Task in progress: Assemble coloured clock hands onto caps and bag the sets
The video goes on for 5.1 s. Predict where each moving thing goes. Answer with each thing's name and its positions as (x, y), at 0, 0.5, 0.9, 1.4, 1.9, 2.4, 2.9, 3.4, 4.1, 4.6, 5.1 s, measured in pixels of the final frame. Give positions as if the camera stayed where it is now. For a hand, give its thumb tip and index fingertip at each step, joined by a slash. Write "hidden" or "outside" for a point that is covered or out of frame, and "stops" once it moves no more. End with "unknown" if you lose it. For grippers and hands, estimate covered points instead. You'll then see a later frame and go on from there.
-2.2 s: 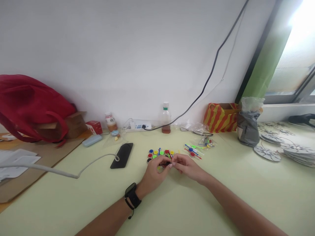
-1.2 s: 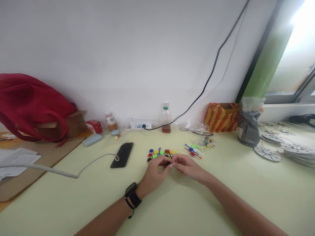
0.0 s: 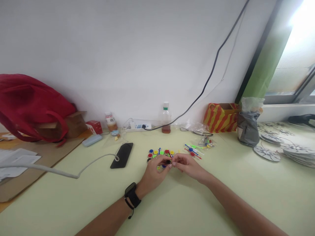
black clock hand: (166, 163) (165, 164) (165, 166) (166, 164) (167, 163) (166, 167) (169, 160) (172, 159) (172, 160) (171, 160) (173, 164)
black cap: (168, 162) (167, 163) (167, 164) (168, 163) (168, 163) (167, 165) (169, 160) (170, 158) (171, 158) (170, 159) (177, 153)
left hand: (172, 166)/(174, 162) (171, 165)/(173, 163) (171, 166)/(173, 163) (171, 166)/(175, 163) (172, 166)/(174, 163) (172, 166)/(173, 165) (172, 164)/(172, 157) (172, 162)/(168, 158) (172, 163)/(166, 160) (172, 162)/(167, 160) (172, 163)/(171, 161)
right hand: (171, 163)/(174, 166) (171, 163)/(174, 166) (170, 164)/(173, 163) (170, 165)/(174, 165) (170, 166)/(175, 166) (171, 164)/(175, 167) (173, 159)/(176, 164) (173, 158)/(175, 163) (175, 154)/(179, 167) (173, 160)/(169, 158) (174, 161)/(171, 162)

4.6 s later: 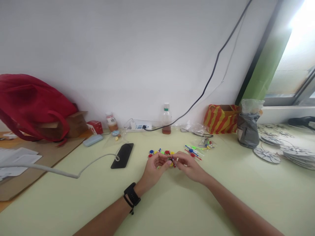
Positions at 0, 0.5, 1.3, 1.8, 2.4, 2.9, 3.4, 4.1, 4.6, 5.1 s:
black clock hand: (172, 161) (175, 164) (186, 144) (186, 151) stops
black cap: (171, 159) (178, 154) (186, 147) hidden hidden hidden (186, 154) (186, 154) hidden hidden
yellow cap: hidden hidden hidden hidden hidden (173, 160) (173, 165) (173, 173) (170, 167) (169, 163)
yellow clock hand: hidden hidden (181, 160) (181, 160) (179, 166) (177, 170) hidden hidden (179, 155) (175, 159)
left hand: (172, 162)/(168, 160) (172, 163)/(172, 162) (178, 177)/(181, 163) (178, 178)/(179, 167) (177, 178)/(179, 165) (176, 176)/(174, 166) (172, 173)/(174, 164) (174, 177)/(176, 176) (172, 169)/(174, 167) (173, 167)/(175, 161)
right hand: (174, 161)/(169, 158) (174, 162)/(172, 163) (185, 150)/(185, 148) (185, 157)/(182, 158) (177, 163)/(171, 155) (178, 168)/(173, 164) (178, 170)/(171, 167) (182, 165)/(174, 162) (180, 157)/(180, 159) (173, 162)/(173, 163)

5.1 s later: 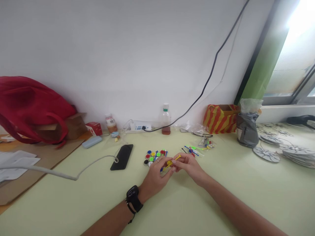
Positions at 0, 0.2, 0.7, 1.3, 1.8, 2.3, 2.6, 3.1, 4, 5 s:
yellow cap: (169, 163) (168, 162) (169, 162) (169, 162) (170, 161) (171, 161) (171, 159) (173, 161) (180, 153) (179, 162)
yellow clock hand: (175, 159) (176, 159) (176, 159) (176, 159) (176, 159) (173, 166) (172, 161) (174, 163) (181, 153) (176, 162)
left hand: (173, 168)/(175, 161) (171, 165)/(174, 160) (172, 165)/(176, 161) (171, 165)/(175, 161) (172, 166)/(175, 166) (171, 163)/(170, 159) (170, 161)/(169, 159) (171, 163)/(170, 160) (163, 164)/(167, 157) (178, 190)/(179, 191)
right hand: (173, 162)/(173, 163) (173, 161)/(171, 165) (173, 162)/(173, 160) (172, 163)/(173, 161) (172, 161)/(173, 161) (176, 157)/(173, 149) (177, 154)/(180, 172) (172, 160)/(172, 165) (182, 154)/(181, 157) (181, 159)/(178, 154)

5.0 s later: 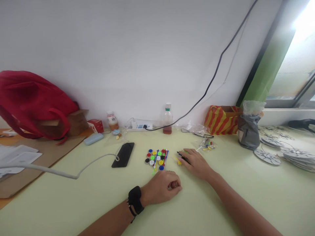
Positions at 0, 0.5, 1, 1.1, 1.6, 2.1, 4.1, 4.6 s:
red clock hand with cap: hidden (193, 164) (193, 164) (194, 163) (195, 168) (196, 172) (195, 168) (195, 168)
left hand: (179, 189)/(179, 190) (179, 190)/(179, 191) (168, 168)/(169, 163) (166, 167)/(166, 158) (162, 169)/(163, 161) (160, 169)/(161, 164) (168, 133)/(167, 136) (167, 137)/(166, 139)
right hand: (182, 159)/(179, 154) (189, 151)/(190, 151) (189, 150)/(189, 153) (190, 149)/(191, 154) (186, 151)/(192, 160) (185, 153)/(189, 161) (195, 136)/(194, 136) (192, 134)/(193, 130)

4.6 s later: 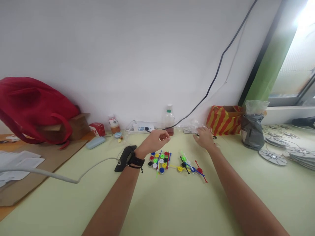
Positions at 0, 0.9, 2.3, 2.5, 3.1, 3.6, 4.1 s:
clear plastic bag: (198, 131) (179, 141) (173, 143) (173, 139) (167, 135) (166, 136) (168, 140)
left hand: (170, 139)/(169, 141) (174, 141)/(171, 143) (168, 134)/(166, 136) (165, 131)/(163, 133) (160, 125)/(162, 127) (163, 128)/(170, 128) (162, 131)/(174, 135)
right hand: (195, 135)/(195, 131) (185, 136)/(182, 131) (182, 145)/(177, 137) (182, 139)/(181, 132) (173, 132)/(175, 137) (176, 132)/(168, 133) (189, 133)/(165, 138)

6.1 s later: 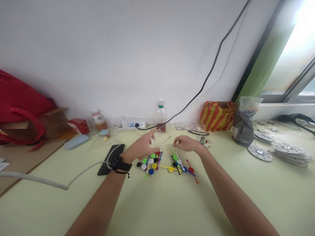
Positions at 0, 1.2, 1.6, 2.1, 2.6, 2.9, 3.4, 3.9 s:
green clock hand with cap: (175, 158) (173, 127) (153, 156) (152, 155) (153, 156) (153, 155) (159, 154) (162, 146)
white clock hand with cap: (180, 162) (180, 162) (180, 162) (184, 152) (166, 132) (161, 144) (156, 148) (157, 153)
left hand: (160, 149)/(159, 130) (159, 150)/(161, 134) (159, 149)/(164, 138) (158, 147)/(163, 137) (160, 144)/(164, 134) (159, 144)/(163, 133) (154, 130)/(168, 137) (157, 131)/(169, 140)
right hand: (173, 145)/(175, 146) (182, 128)/(181, 127) (177, 135)/(175, 135) (181, 143)/(179, 143) (175, 124)/(176, 125) (170, 127)/(169, 134) (170, 128)/(171, 129) (172, 125)/(173, 127)

